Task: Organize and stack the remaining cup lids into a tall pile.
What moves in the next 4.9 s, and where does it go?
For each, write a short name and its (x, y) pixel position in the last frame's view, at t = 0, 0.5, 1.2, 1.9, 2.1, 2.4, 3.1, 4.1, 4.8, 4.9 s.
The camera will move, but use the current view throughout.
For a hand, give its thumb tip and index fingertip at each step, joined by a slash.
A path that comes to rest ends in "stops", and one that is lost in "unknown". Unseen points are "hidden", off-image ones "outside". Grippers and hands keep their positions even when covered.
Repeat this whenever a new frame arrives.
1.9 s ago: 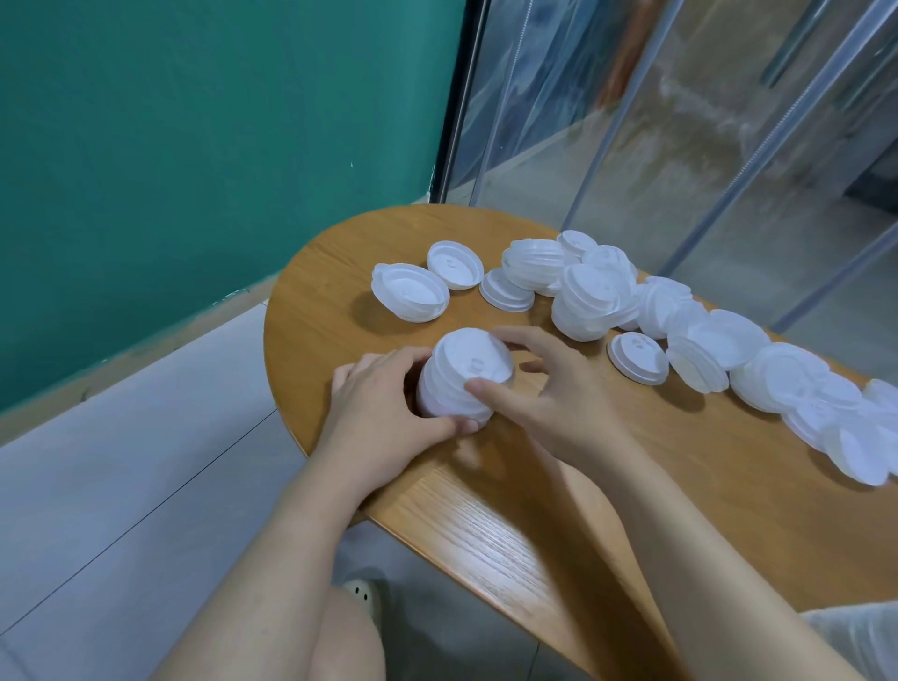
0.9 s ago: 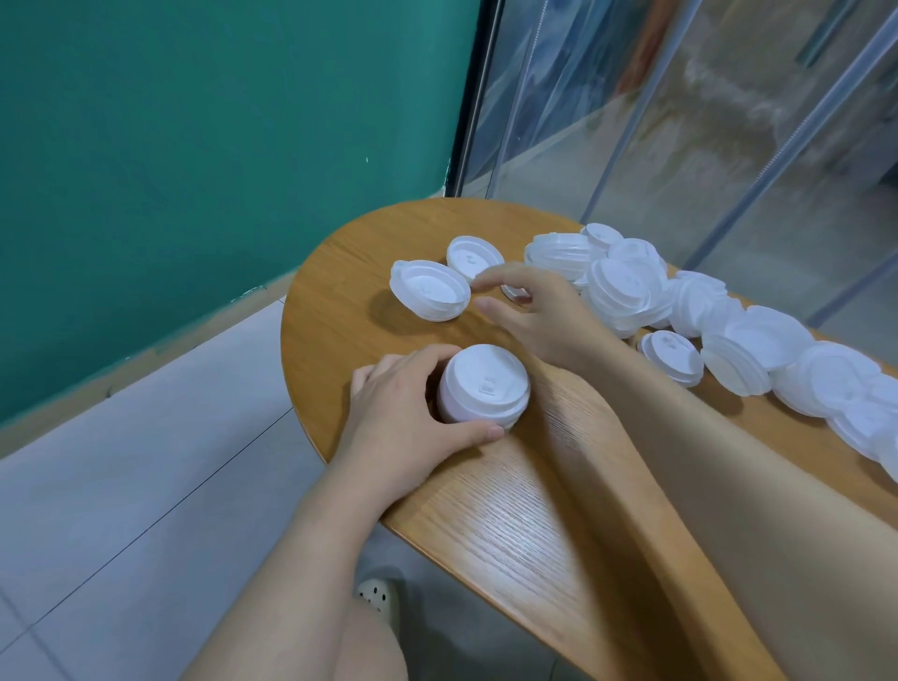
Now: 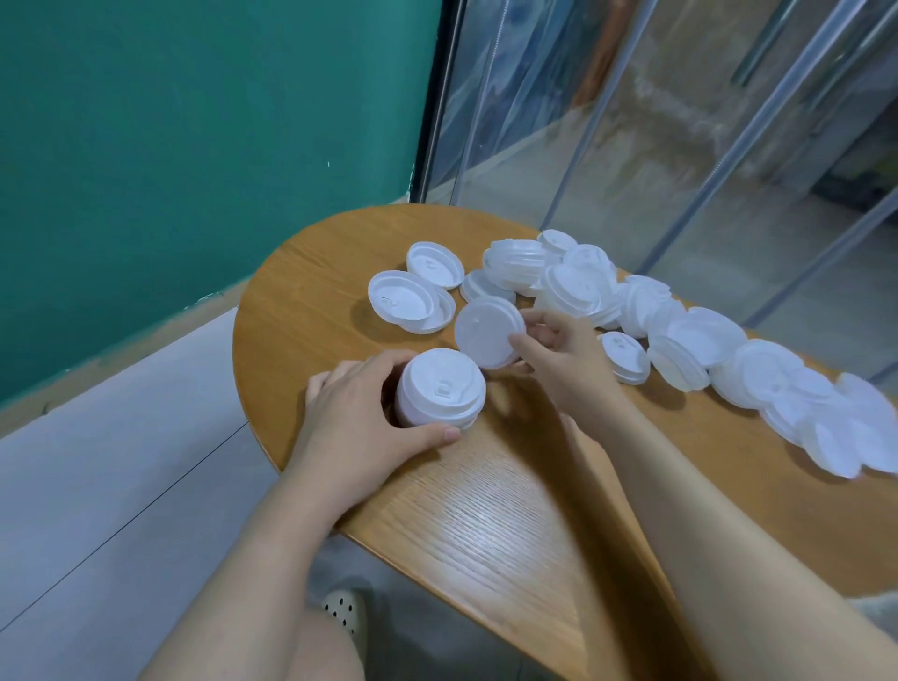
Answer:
white plastic cup lid: (490, 333) (499, 344) (444, 375) (440, 376) (444, 376) (442, 375) (445, 374) (451, 374) hidden hidden
white plastic cup lid: (401, 296) (401, 296) (401, 296) (401, 296) (401, 296) (393, 293) (509, 333) (520, 332) (454, 368) (453, 366)
right hand: (511, 335)/(506, 323) (480, 356)/(508, 344) (444, 410)/(453, 352) (444, 393)/(455, 342) (454, 311)/(451, 293) (403, 333)/(398, 300) (531, 315)/(528, 339) (493, 368)/(515, 319) (443, 401)/(452, 349) (441, 398)/(452, 344)

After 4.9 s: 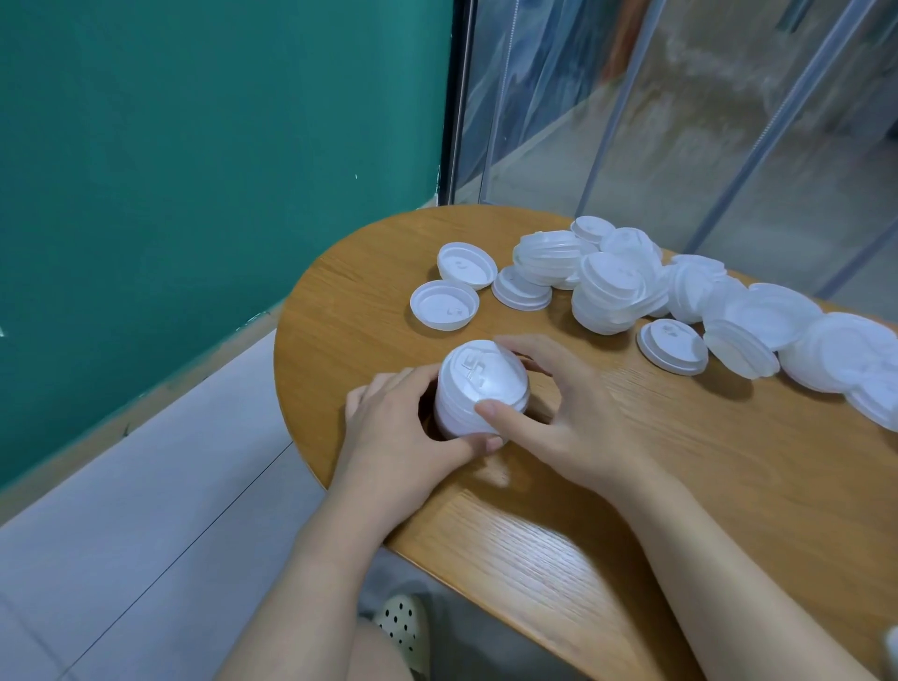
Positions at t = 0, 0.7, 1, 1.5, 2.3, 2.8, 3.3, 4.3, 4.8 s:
stack of white cup lids: (477, 399) (480, 400) (480, 396) (481, 394) (484, 394) (485, 395) (481, 399) (469, 381) (472, 383)
white plastic cup lid: (445, 305) (445, 305) (445, 305) (448, 298) (554, 338) (549, 329) (497, 375) (467, 350) (470, 359)
white plastic cup lid: (467, 265) (467, 265) (467, 265) (467, 265) (467, 265) (467, 265) (467, 265) (470, 260) (498, 274)
left hand: (503, 434)/(468, 369) (505, 439)/(468, 371) (507, 438)/(466, 368) (502, 437)/(464, 366) (508, 440)/(471, 371) (514, 439)/(469, 370) (510, 436)/(468, 371) (496, 424)/(453, 360) (498, 424)/(453, 360)
right hand: (480, 405)/(487, 347) (480, 409)/(490, 349) (508, 353)/(504, 317) (464, 329)/(455, 305) (562, 339)/(582, 325) (532, 352)/(551, 314) (492, 407)/(488, 343) (471, 271)/(463, 262) (514, 282)/(512, 285)

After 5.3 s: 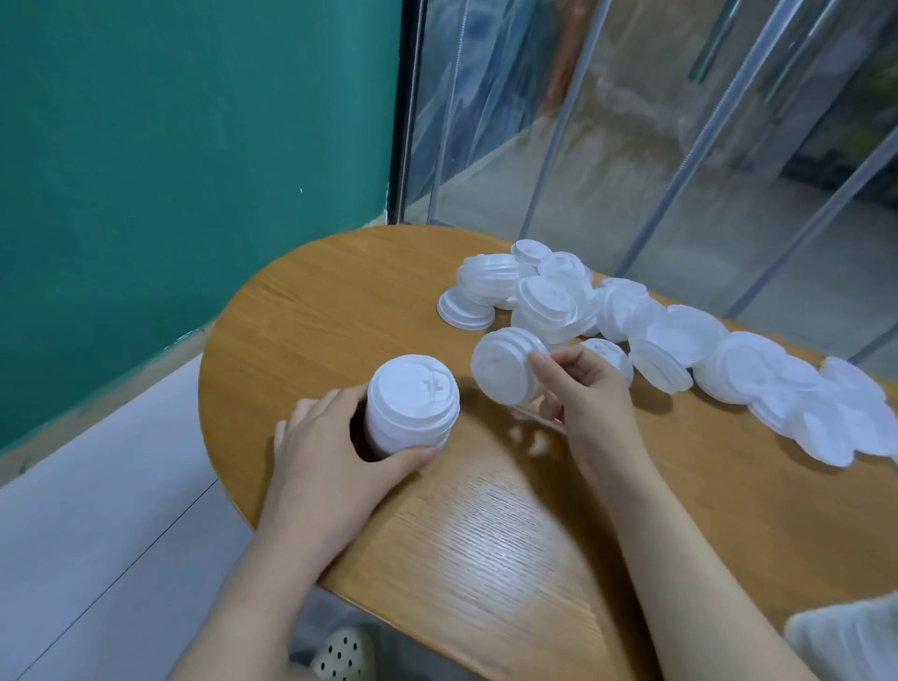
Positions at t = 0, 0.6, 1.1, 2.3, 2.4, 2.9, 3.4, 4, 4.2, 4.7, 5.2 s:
stack of white cup lids: (411, 409) (417, 409) (413, 410) (427, 420) (428, 417) (428, 416) (428, 416) (431, 415) (434, 420) (458, 423) (457, 422)
white plastic cup lid: (505, 366) (556, 377) (551, 359) (431, 394) (432, 393) (431, 394) (431, 395) (435, 393) (437, 395) hidden hidden
white plastic cup lid: (526, 359) (503, 424) (503, 424) (503, 424) (503, 424) (514, 398) (509, 375) (518, 393) (503, 359) (459, 387) (456, 391)
left hand: (436, 449)/(391, 389) (442, 455)/(398, 394) (442, 450)/(393, 390) (448, 462)/(409, 406) (448, 465)/(406, 405) (451, 467)/(405, 399) (449, 467)/(406, 406) (466, 479)/(394, 364) (461, 459)/(415, 369) (483, 449)/(447, 380) (481, 463)/(451, 387)
right hand: (531, 356)/(538, 367) (565, 367)/(588, 343) (534, 378)/(568, 347) (431, 462)/(451, 373) (444, 469)/(464, 362) (499, 431)/(511, 357) (500, 408)/(537, 332) (511, 429)/(528, 372) (497, 402)/(516, 340) (459, 443)/(468, 363) (453, 424)/(467, 355)

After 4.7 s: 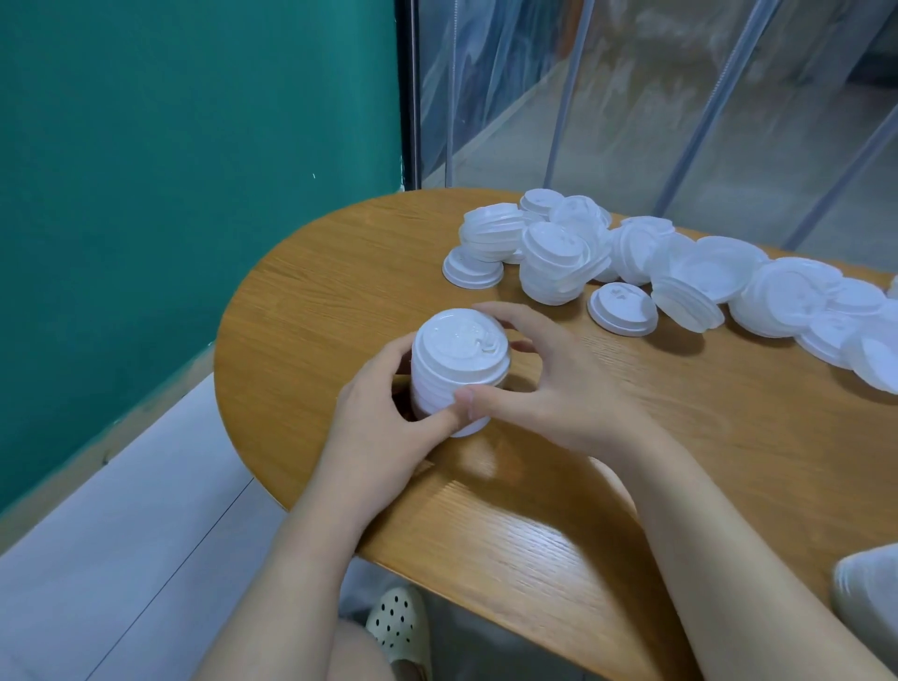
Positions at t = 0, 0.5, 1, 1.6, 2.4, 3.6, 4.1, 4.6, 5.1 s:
stack of white cup lids: (457, 378) (457, 378) (458, 375) (513, 339) (511, 340) (507, 329) (509, 322) (495, 314) (491, 316)
white plastic cup lid: (462, 344) (458, 348) (461, 350) (510, 322) (508, 324) hidden hidden hidden hidden
white plastic cup lid: hidden hidden hidden (588, 256) (591, 250) (515, 304) (513, 299) (498, 293) hidden
white plastic cup lid: (554, 246) (554, 246) (554, 246) (554, 246) (554, 246) (554, 246) (554, 246) (551, 226) (512, 281)
left hand: (481, 401)/(445, 336) (484, 416)/(449, 343) (488, 410)/(449, 338) (534, 378)/(508, 316) (531, 382)/(507, 318) (533, 359)/(503, 296) (532, 362)/(497, 304) (529, 355)/(480, 282) (526, 331)/(485, 273)
right hand: (458, 397)/(465, 317) (449, 378)/(465, 309) (465, 373)/(470, 313) (569, 293)/(629, 251) (589, 262)/(607, 225) (510, 331)/(528, 274) (547, 251)/(572, 219) (531, 239)/(560, 205) (499, 311)/(515, 252)

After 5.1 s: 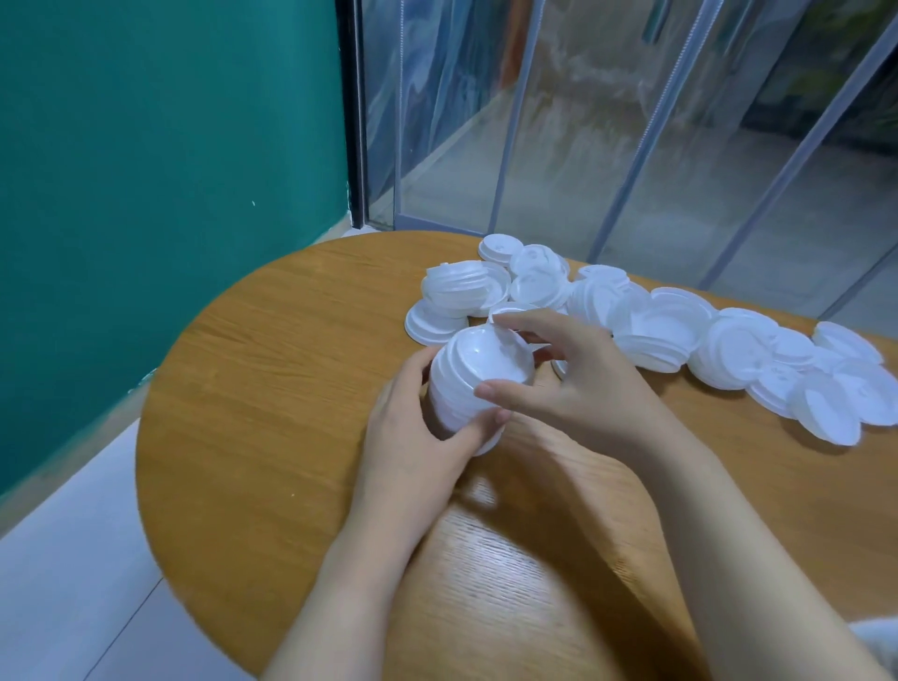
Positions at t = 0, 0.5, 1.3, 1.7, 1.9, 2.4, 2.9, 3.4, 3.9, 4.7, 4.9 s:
white plastic cup lid: (490, 358) (481, 365) (480, 362) (468, 362) (469, 360) (469, 361) (468, 362) hidden hidden hidden hidden
white plastic cup lid: hidden (520, 319) (520, 319) (522, 326) (527, 328) (560, 356) (559, 359) (490, 337) (478, 357) stops
left hand: (508, 413)/(460, 348) (508, 423)/(463, 353) (509, 428)/(458, 355) (499, 429)/(448, 358) (498, 428)/(449, 357) (497, 431)/(452, 359) (498, 431)/(451, 359) (500, 425)/(454, 357) (495, 428)/(453, 354) (500, 433)/(455, 360) (501, 436)/(456, 362)
right hand: (478, 393)/(490, 323) (470, 399)/(483, 328) (526, 345)/(529, 323) (527, 353)/(527, 353) (534, 345)/(537, 345) (584, 343)/(589, 318) (532, 375)/(573, 326) (473, 362)/(500, 301) (460, 377)/(482, 322) (530, 376)/(530, 350) (547, 368)/(540, 368)

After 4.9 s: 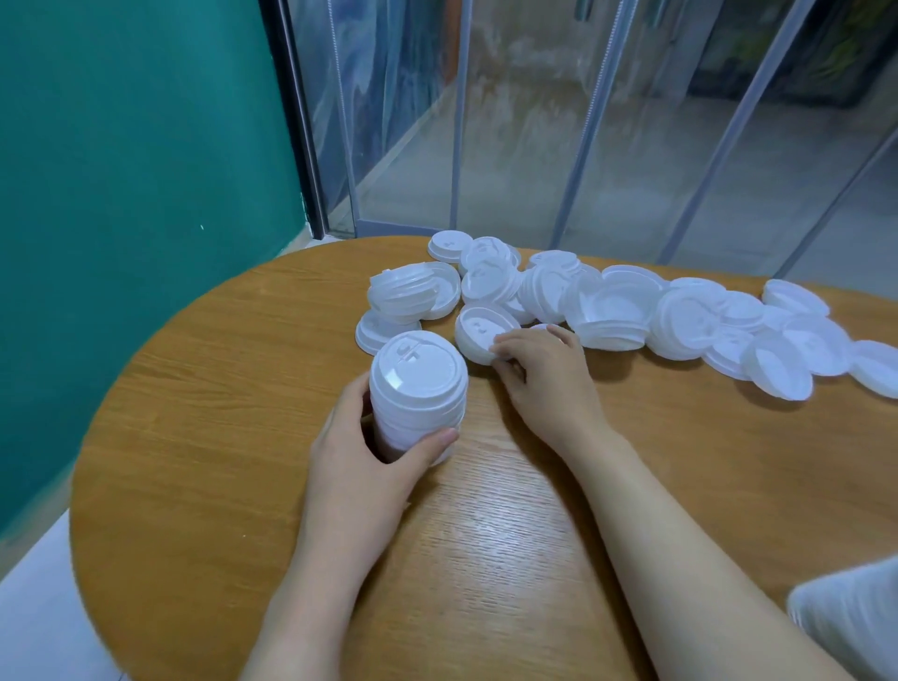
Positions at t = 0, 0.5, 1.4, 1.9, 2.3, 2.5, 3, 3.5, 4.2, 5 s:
white plastic cup lid: (487, 331) (498, 334) (501, 360) (463, 335) (431, 365) (432, 368) (433, 369) (435, 370) (435, 373) (423, 371)
white plastic cup lid: hidden (489, 385) (489, 385) (489, 385) (489, 385) (489, 385) (489, 385) (489, 385) (497, 371) (518, 351)
left hand: (455, 442)/(401, 372) (453, 444)/(401, 375) (453, 444)/(402, 372) (455, 437)/(403, 370) (457, 437)/(410, 368) (456, 443)/(412, 368) (461, 447)/(414, 359) (463, 442)/(424, 366) (460, 455)/(416, 372) (448, 454)/(405, 378)
right hand: (503, 363)/(496, 364) (503, 343)/(518, 353) (476, 386)/(511, 316) (450, 371)/(480, 304) (418, 400)/(438, 326) (417, 402)/(434, 330) (416, 403)/(435, 340) (423, 396)/(438, 344) (504, 376)/(493, 342) (493, 373)/(531, 375)

